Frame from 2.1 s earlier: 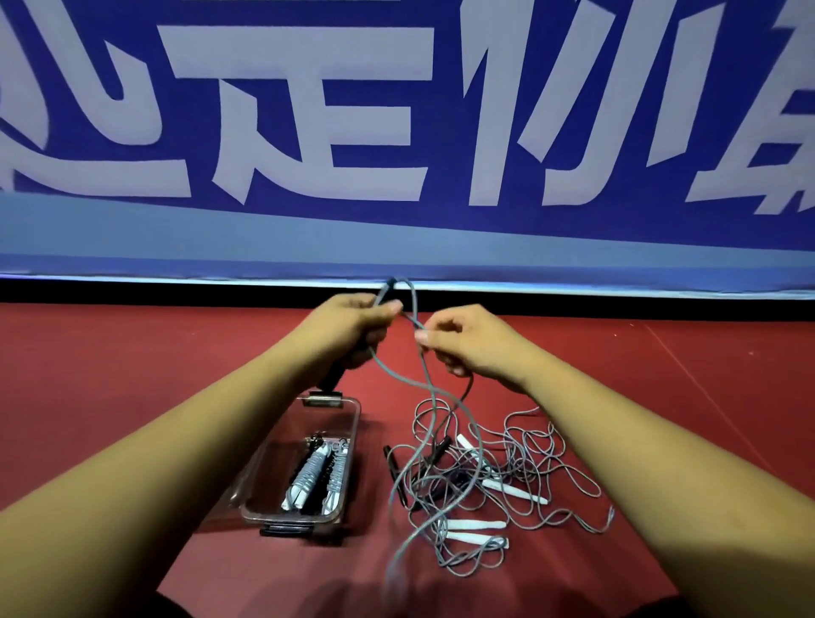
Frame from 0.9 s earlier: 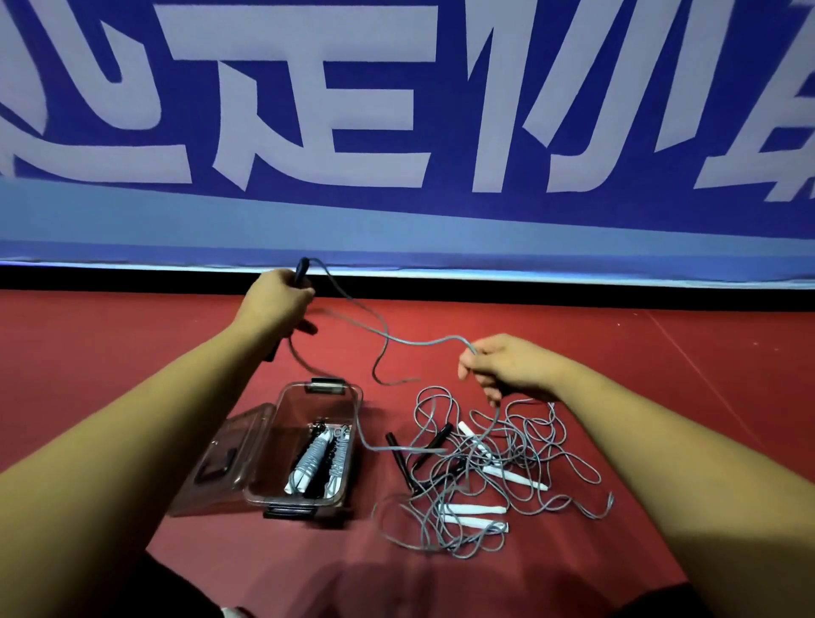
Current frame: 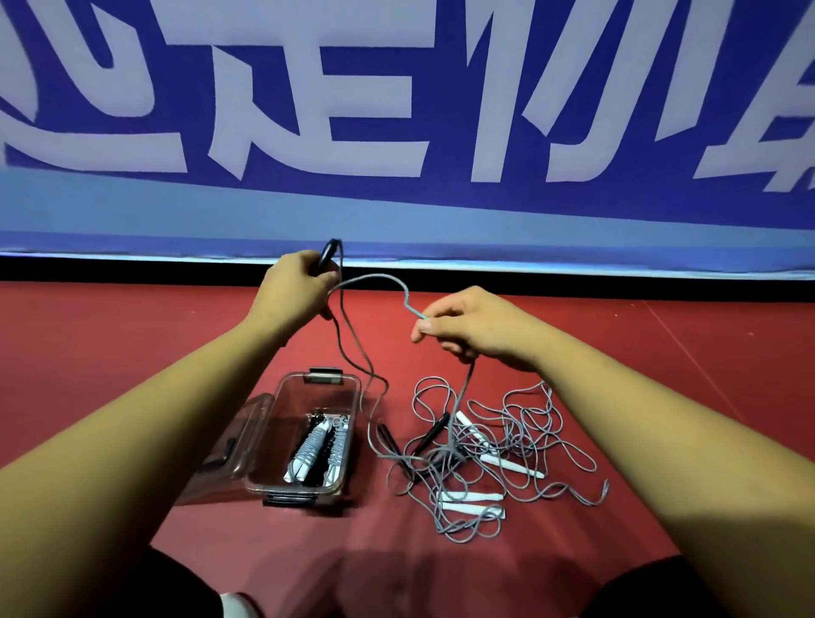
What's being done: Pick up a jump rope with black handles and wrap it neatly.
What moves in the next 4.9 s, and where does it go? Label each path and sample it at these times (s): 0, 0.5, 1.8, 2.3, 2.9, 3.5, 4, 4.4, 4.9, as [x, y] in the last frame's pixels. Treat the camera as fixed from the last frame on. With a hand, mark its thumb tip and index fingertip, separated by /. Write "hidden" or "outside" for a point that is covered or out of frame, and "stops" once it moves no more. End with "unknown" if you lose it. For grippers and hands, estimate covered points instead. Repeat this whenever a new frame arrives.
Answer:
gray jump rope with black handles: [318, 283] [318, 275] [369, 309] [330, 288] [310, 291] [321, 277] [366, 305] [322, 293] [387, 358]
left hand: [331, 274]/[334, 278] [339, 246]/[330, 252] [407, 280]/[399, 304] [351, 276]/[352, 272] [338, 272]/[331, 287] [348, 235]/[339, 256] [403, 284]/[393, 307] [342, 267]/[342, 284] [418, 328]/[426, 350]
right hand: [418, 322]/[416, 341] [450, 362]/[458, 379] [416, 292]/[419, 312] [424, 331]/[428, 353] [451, 341]/[462, 361] [447, 368]/[461, 381] [418, 276]/[419, 307] [435, 321]/[433, 342] [456, 295]/[452, 298]

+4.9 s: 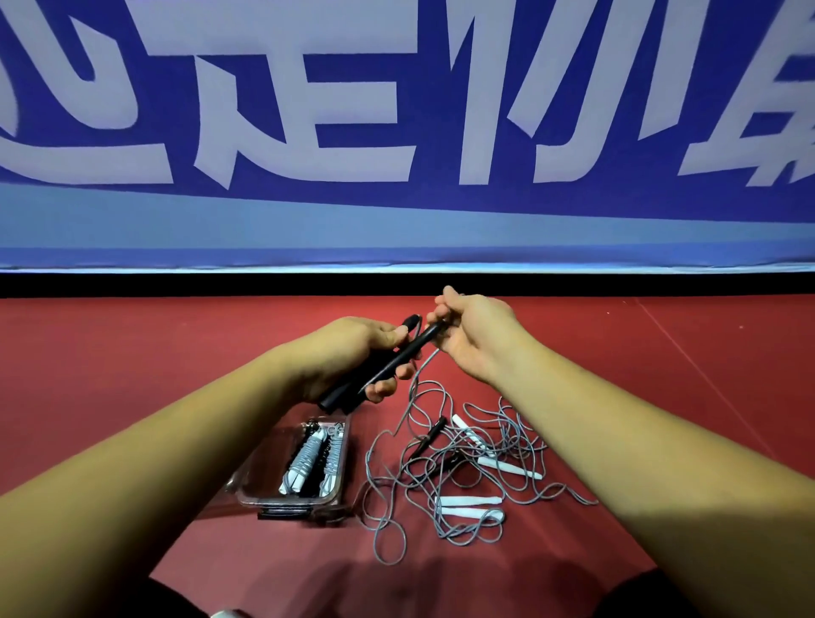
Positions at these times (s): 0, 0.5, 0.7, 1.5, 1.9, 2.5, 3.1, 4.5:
gray jump rope with black handles: [377, 364] [377, 350] [393, 342] [343, 263] [310, 257] [320, 247] [324, 263] [397, 335]
left hand: [407, 333]/[417, 355] [415, 319]/[411, 349] [398, 356]/[423, 352] [362, 258]/[357, 274] [317, 240]/[336, 250] [344, 232]/[352, 242] [339, 273]/[334, 266] [391, 372]/[397, 353]
right hand: [445, 298]/[441, 302] [428, 278]/[435, 311] [446, 263]/[459, 295] [431, 298]/[435, 319] [388, 320]/[380, 345] [350, 345]/[345, 371] [389, 370]/[371, 374] [449, 301]/[450, 310]

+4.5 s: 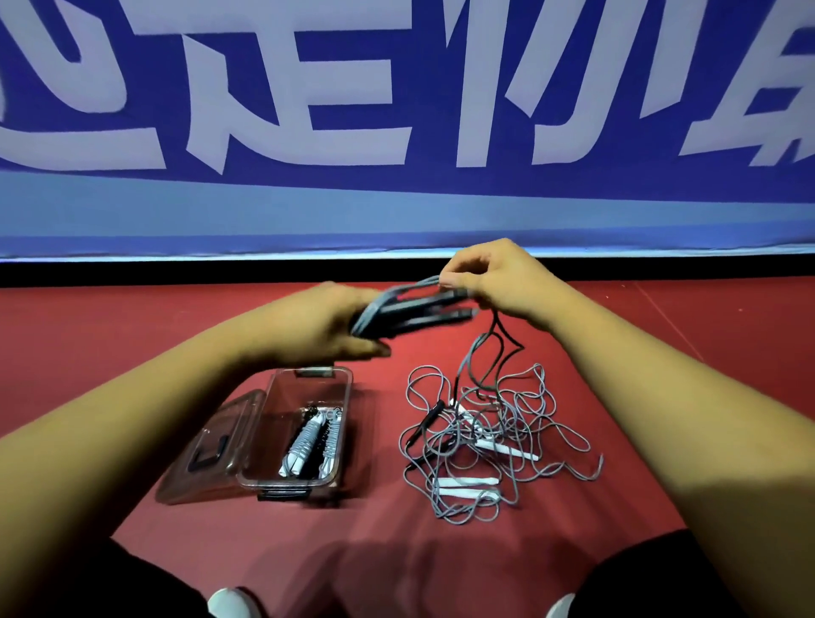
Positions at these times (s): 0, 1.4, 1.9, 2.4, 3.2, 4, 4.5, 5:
gray jump rope with black handles: [388, 316] [411, 395] [377, 293] [306, 286] [390, 358] [262, 276] [378, 424] [392, 306]
left hand: [383, 354]/[389, 334] [409, 407]/[401, 384] [398, 316]/[392, 270] [297, 307]/[291, 282] [397, 389]/[395, 371] [272, 295]/[258, 280] [381, 456]/[368, 436] [413, 337]/[424, 283]
right hand: [441, 282]/[443, 291] [427, 285]/[439, 303] [406, 344]/[414, 360] [375, 351]/[362, 362] [428, 290]/[432, 304] [386, 373]/[392, 387] [422, 284]/[428, 309] [452, 325]/[458, 336]

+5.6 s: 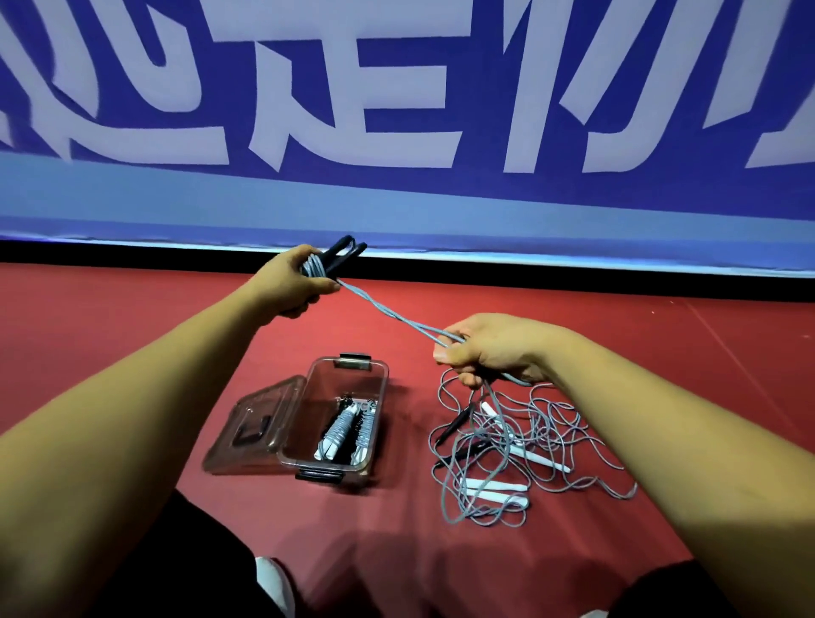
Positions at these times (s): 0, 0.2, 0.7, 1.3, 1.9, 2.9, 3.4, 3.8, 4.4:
gray jump rope with black handles: [318, 266] [333, 276] [383, 267] [403, 344] [422, 294] [400, 364] [396, 280] [361, 268] [419, 334]
left hand: [335, 287]/[326, 267] [345, 296]/[335, 275] [402, 292]/[386, 269] [392, 364]/[401, 346] [446, 314]/[458, 271] [404, 392]/[392, 360] [417, 296]/[434, 260] [385, 281]/[374, 265] [431, 358]/[423, 332]
right hand: [438, 362]/[450, 361] [466, 393]/[468, 396] [426, 320]/[423, 331] [429, 305]/[428, 318] [451, 318]/[449, 320] [462, 290]/[464, 290] [456, 316]/[443, 313] [412, 324]/[412, 344] [435, 291]/[442, 304]

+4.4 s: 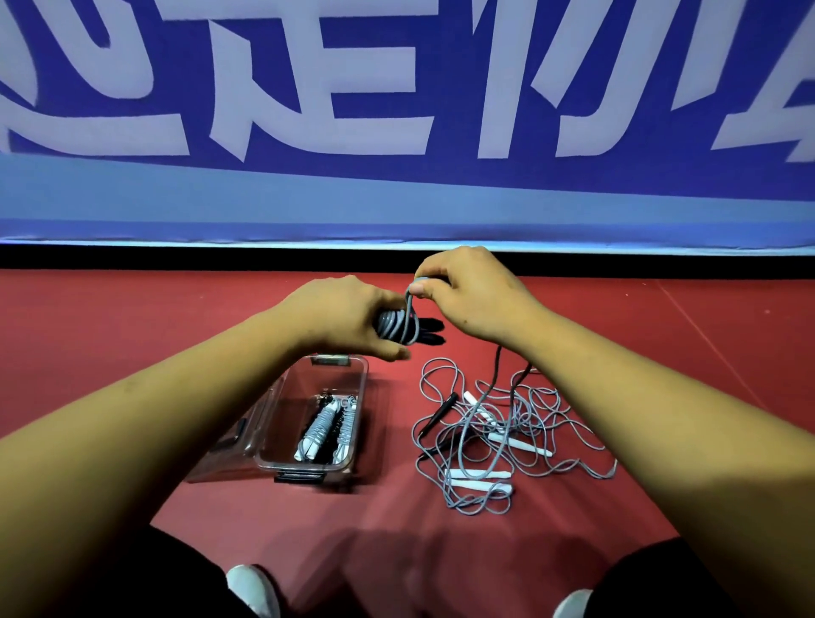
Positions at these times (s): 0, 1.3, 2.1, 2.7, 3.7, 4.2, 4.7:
gray jump rope with black handles: [395, 326] [376, 298] [389, 271] [378, 306] [368, 268] [354, 293] [408, 336]
left hand: [408, 351]/[399, 324] [390, 312]/[387, 292] [414, 273]/[433, 243] [384, 318]/[370, 296] [398, 273]/[397, 266] [364, 309]/[350, 299] [438, 357]/[392, 353]
right hand: [409, 281]/[417, 294] [399, 319]/[423, 331] [428, 291]/[430, 318] [397, 316]/[425, 332] [433, 290]/[435, 324] [395, 333]/[425, 339] [425, 289]/[432, 294]

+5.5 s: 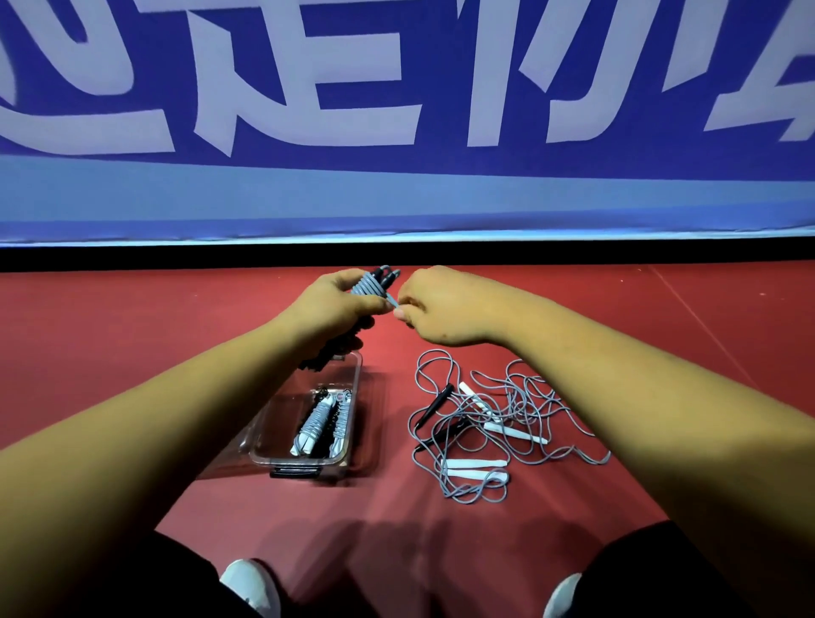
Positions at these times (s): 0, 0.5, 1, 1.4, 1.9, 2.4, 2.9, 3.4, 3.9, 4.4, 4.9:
gray jump rope with black handles: [363, 296] [386, 327] [378, 293] [362, 287] [366, 286] [365, 287] [379, 295] [383, 287] [392, 290] [389, 301] [383, 295]
left hand: [391, 307]/[387, 297] [398, 350]/[393, 338] [411, 313]/[394, 301] [393, 241]/[397, 235] [392, 233]/[388, 241] [392, 224]/[385, 235] [404, 239]/[391, 237] [398, 241]/[399, 228] [407, 248]/[385, 235] [415, 268]/[384, 252] [410, 278]/[395, 256]
right hand: [401, 310]/[427, 324] [395, 296]/[398, 308] [398, 251]/[403, 269] [407, 251]/[416, 252] [418, 232]/[404, 223] [411, 220]/[406, 201] [407, 216]/[413, 183] [435, 200]/[420, 187] [430, 220]/[409, 212] [424, 236]/[409, 236] [422, 246]/[419, 239]

